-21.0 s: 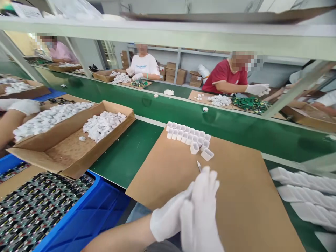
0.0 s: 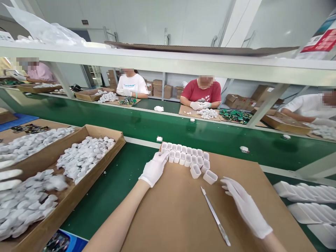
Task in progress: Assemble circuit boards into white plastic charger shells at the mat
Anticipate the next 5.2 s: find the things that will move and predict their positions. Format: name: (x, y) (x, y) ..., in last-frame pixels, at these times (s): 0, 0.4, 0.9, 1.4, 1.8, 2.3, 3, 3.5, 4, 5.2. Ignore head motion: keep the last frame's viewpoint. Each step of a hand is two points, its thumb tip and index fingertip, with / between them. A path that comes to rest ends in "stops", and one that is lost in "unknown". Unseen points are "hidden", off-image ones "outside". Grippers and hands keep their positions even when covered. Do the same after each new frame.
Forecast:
white plastic charger shell: (166, 154) (162, 161) (171, 172) (171, 171) (179, 174) (190, 189) (186, 191) (190, 194) (189, 195) (194, 209)
circuit board with white cover: (160, 139) (160, 139) (169, 148) (182, 159) (196, 172) (201, 195) (194, 197) (200, 195) (194, 193) (196, 205)
left hand: (165, 161)/(168, 155) (169, 168)/(169, 169) (172, 176)/(167, 169) (171, 176)/(172, 173) (179, 176)/(182, 174) (189, 192)/(197, 187) (192, 201)/(185, 196) (195, 201)/(190, 198) (197, 199)/(192, 194) (202, 223)/(199, 210)
right hand: (230, 185)/(223, 181) (187, 139)/(187, 138) (166, 142)/(169, 142) (169, 135)/(172, 136) (197, 177)/(198, 163) (200, 202)/(204, 187) (195, 203)/(195, 189) (210, 203)/(204, 186) (209, 203)/(195, 190) (201, 204)/(193, 193)

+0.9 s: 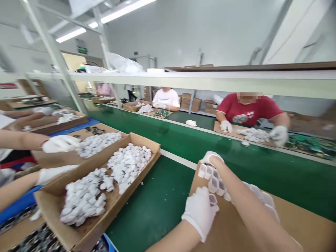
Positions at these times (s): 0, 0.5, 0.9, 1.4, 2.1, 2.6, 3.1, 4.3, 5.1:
white plastic charger shell: (212, 202) (214, 201) (231, 212) (250, 240) (241, 241) (253, 251) (251, 251) outside outside
circuit board with white cover: (223, 174) (248, 197) (281, 228) outside outside outside outside outside outside
left hand: (214, 208)/(206, 196) (215, 208)/(215, 204) (233, 215)/(236, 214) (252, 247)/(264, 243) outside/(241, 248) outside outside outside outside
right hand: (202, 160)/(205, 160) (209, 154)/(212, 155) (275, 234)/(270, 209) outside/(278, 248) outside/(261, 246) outside outside outside outside

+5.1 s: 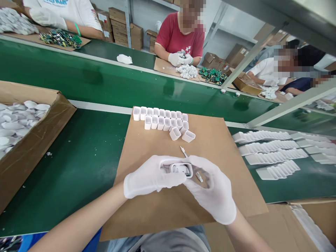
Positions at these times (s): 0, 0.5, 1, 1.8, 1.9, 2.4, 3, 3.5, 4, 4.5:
white plastic charger shell: (181, 170) (173, 169) (173, 172) (172, 177) (173, 178) (181, 182) (181, 184) (200, 161) (199, 106) (209, 106)
circuit board with white cover: (181, 170) (177, 169) (178, 173) (180, 179) (180, 180) (181, 184) (181, 186) (203, 162) hidden hidden
left hand: (185, 177)/(187, 178) (185, 181)/(185, 180) (185, 184)/(173, 183) (182, 194)/(181, 188) (182, 195)/(185, 187) (186, 206)/(187, 187) (186, 208)/(187, 188) (183, 185)/(186, 173) (165, 141)/(164, 161) (165, 142)/(167, 148)
right hand: (184, 174)/(188, 160) (186, 173)/(182, 167) (185, 177)/(180, 174) (182, 180)/(176, 189) (180, 182)/(178, 192) (184, 187)/(175, 176) (185, 185)/(176, 183) (198, 161)/(199, 149) (200, 104)/(201, 105) (207, 136)/(210, 127)

